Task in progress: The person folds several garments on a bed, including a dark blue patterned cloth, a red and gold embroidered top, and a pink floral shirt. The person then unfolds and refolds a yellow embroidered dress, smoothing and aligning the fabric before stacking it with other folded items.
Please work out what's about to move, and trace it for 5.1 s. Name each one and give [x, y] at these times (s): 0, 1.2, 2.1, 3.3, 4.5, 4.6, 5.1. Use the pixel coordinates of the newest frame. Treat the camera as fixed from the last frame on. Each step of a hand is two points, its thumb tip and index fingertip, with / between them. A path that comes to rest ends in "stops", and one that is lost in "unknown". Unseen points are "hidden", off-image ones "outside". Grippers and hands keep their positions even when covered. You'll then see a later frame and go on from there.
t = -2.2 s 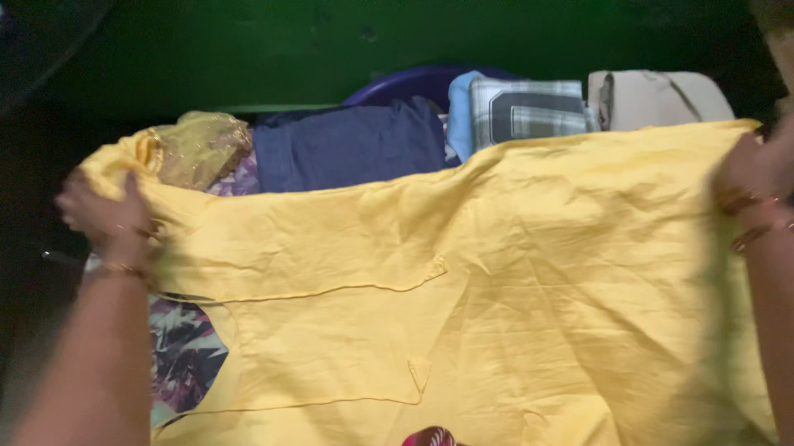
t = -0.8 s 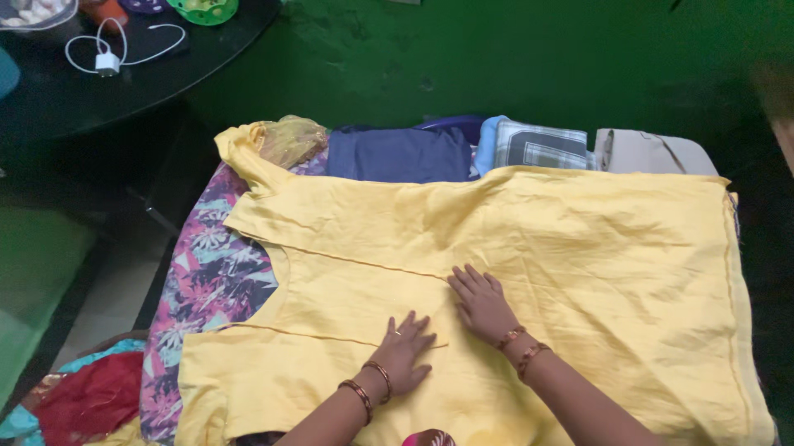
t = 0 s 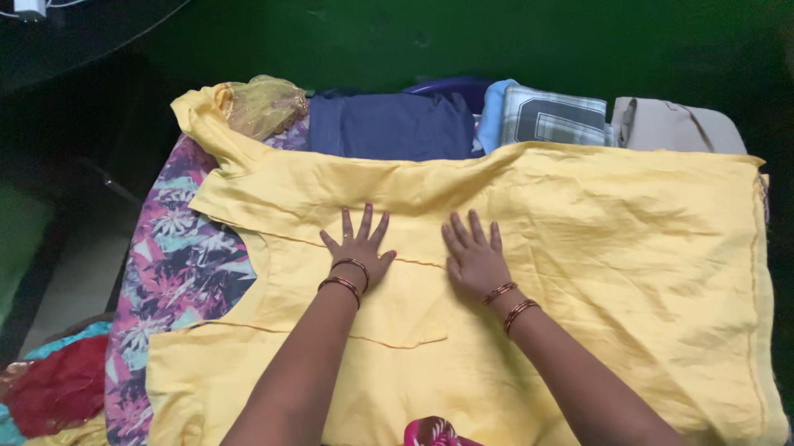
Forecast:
yellow embroidered dress: [471, 310] [475, 321] [442, 326] [421, 303] [445, 317] [447, 316] [492, 308]
left hand: [394, 253]/[387, 213] [439, 374]/[444, 344] [265, 409]/[257, 367] [272, 412]/[269, 365] [275, 415]/[262, 390] [275, 425]/[260, 397] outside/[239, 437]
right hand: [452, 258]/[449, 221] [518, 390]/[522, 353] outside outside [726, 332]/[741, 340] [737, 336]/[751, 344] [660, 311]/[683, 277]

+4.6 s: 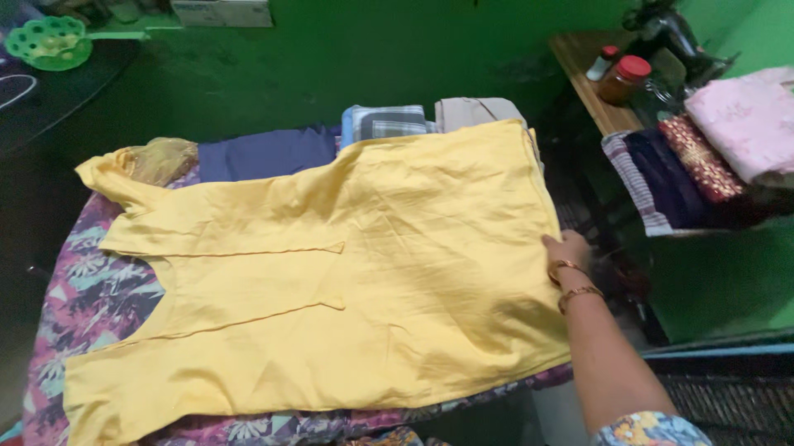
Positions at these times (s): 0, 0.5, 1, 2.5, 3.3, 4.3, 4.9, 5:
yellow embroidered dress: [329, 279] [374, 272] hidden [343, 284] [323, 275] [312, 240] [316, 234] [323, 235]
left hand: [191, 422]/[171, 399] outside/[153, 444] outside outside outside/[22, 443] [9, 307]/[22, 312] [82, 315]/[76, 314] [76, 328]/[68, 326]
right hand: [542, 239]/[555, 244] [488, 236]/[496, 208] unknown

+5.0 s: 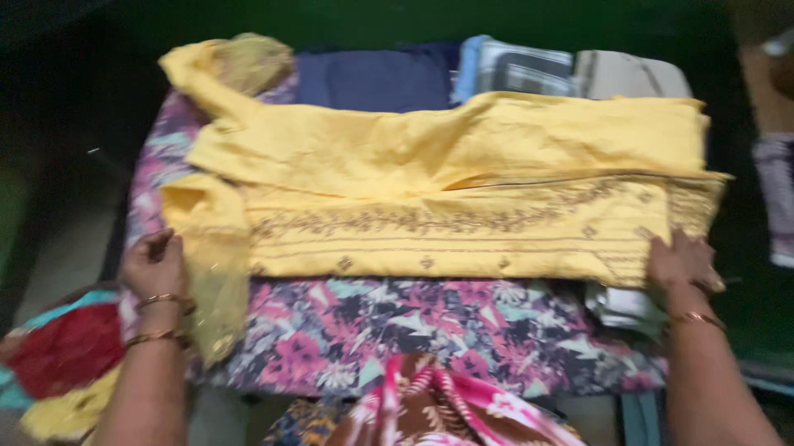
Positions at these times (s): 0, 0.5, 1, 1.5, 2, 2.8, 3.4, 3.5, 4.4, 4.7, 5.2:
yellow embroidered dress: [440, 192] [402, 188] [361, 199] [329, 196] [368, 195] [397, 197] [396, 193] [397, 184] [434, 185] [433, 190] [425, 189]
left hand: [176, 239]/[169, 236] [152, 315]/[140, 311] [174, 256]/[154, 245] [182, 255]/[177, 249] [185, 256]/[170, 259] [177, 261]/[163, 268] [171, 259]/[128, 260] [200, 259]/[162, 249] [307, 280]/[300, 242] [305, 282]/[295, 243] [302, 282]/[287, 244]
right hand: [661, 246]/[675, 237] [442, 232]/[438, 223] [234, 302]/[251, 304] [276, 130]/[274, 115] [315, 206]/[314, 188] [367, 251]/[375, 218] [473, 260]/[488, 239] [539, 258]/[553, 247] [693, 188]/[695, 154] [690, 194]/[685, 182] [689, 251]/[679, 247]

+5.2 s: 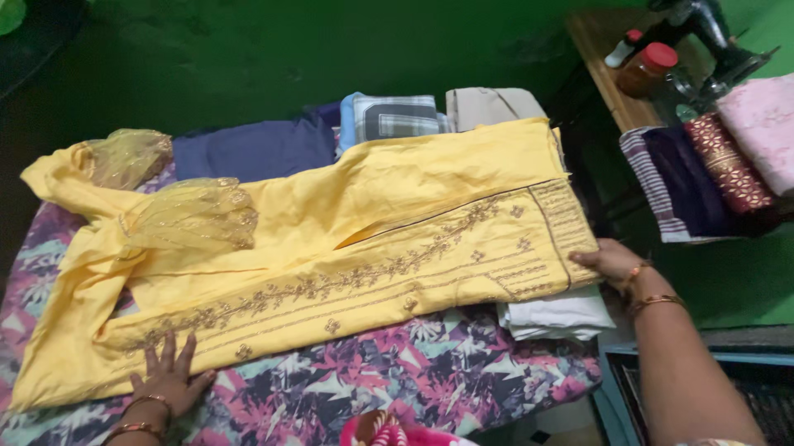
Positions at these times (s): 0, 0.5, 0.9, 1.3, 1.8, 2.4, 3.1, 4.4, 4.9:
yellow embroidered dress: [323, 248] [326, 255] [316, 253] [322, 252] [311, 267] [263, 250] [214, 270] [303, 253] [231, 273]
left hand: [213, 372]/[192, 335] [206, 380]/[189, 338] [272, 356]/[273, 323] [233, 369]/[225, 330] [125, 392]/[112, 362] [109, 350]/[83, 316] [107, 358]/[64, 328] [93, 363]/[75, 348] [49, 358]/[28, 351]
right hand: [570, 256]/[564, 254] [582, 284]/[575, 276] [487, 267]/[500, 234] [502, 263]/[519, 234] [415, 251]/[421, 239] [193, 253]/[184, 233] [134, 142]/[119, 140] [307, 249]/[316, 250] [211, 178]/[210, 164]

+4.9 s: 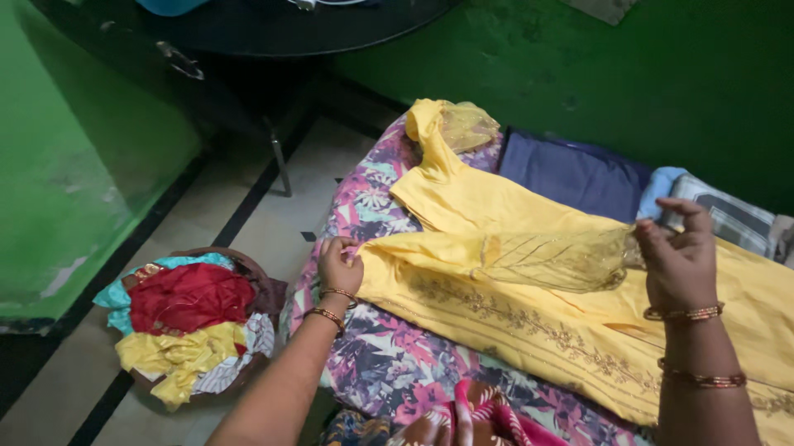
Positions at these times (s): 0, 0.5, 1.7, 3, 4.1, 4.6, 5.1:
yellow embroidered dress: [589, 310] [565, 297] [565, 296] [567, 302] [584, 319] [576, 310] [600, 310]
left hand: [361, 257]/[356, 244] [360, 253]/[358, 250] [397, 260]/[385, 223] [360, 248]/[355, 247] [367, 253]/[361, 236] [399, 264]/[356, 239] [368, 273]/[354, 260]
right hand: [646, 227]/[654, 215] [616, 116]/[611, 76] [627, 57]/[623, 24] [601, 87]/[608, 80] [564, 33]/[563, 31] [533, 38]/[526, 44] [648, 327]/[646, 320]

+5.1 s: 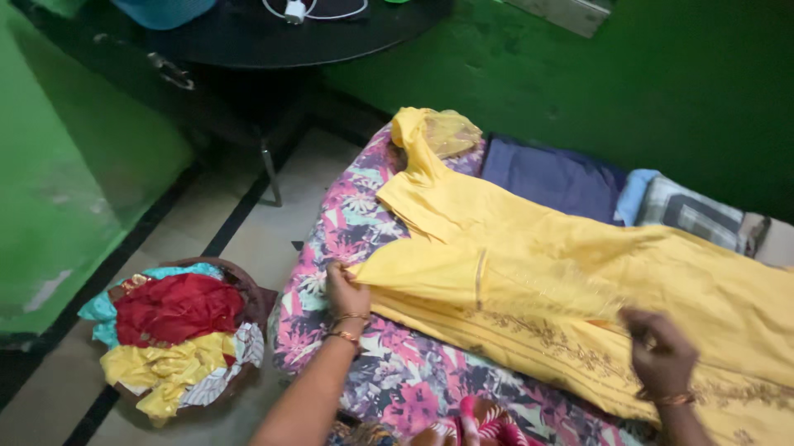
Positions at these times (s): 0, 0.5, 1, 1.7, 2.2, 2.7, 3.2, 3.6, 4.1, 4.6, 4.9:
yellow embroidered dress: [583, 304] [591, 311] [593, 323] [589, 316] [594, 318] [593, 313] [587, 312] [592, 313] [594, 309] [591, 306] [590, 300]
left hand: [360, 277]/[346, 265] [350, 293]/[356, 291] [389, 292]/[392, 286] [432, 315]/[443, 284] [447, 321]/[453, 285] [345, 286]/[348, 260] [331, 283]/[334, 274] [438, 309]/[452, 279] stops
right hand: [629, 318]/[627, 311] [604, 394]/[595, 384] [583, 383]/[590, 383] [569, 329]/[576, 334] [503, 345]/[516, 317] [528, 350]/[545, 322] [526, 349]/[542, 321] [527, 351]/[543, 322] [527, 351]/[544, 322] stops

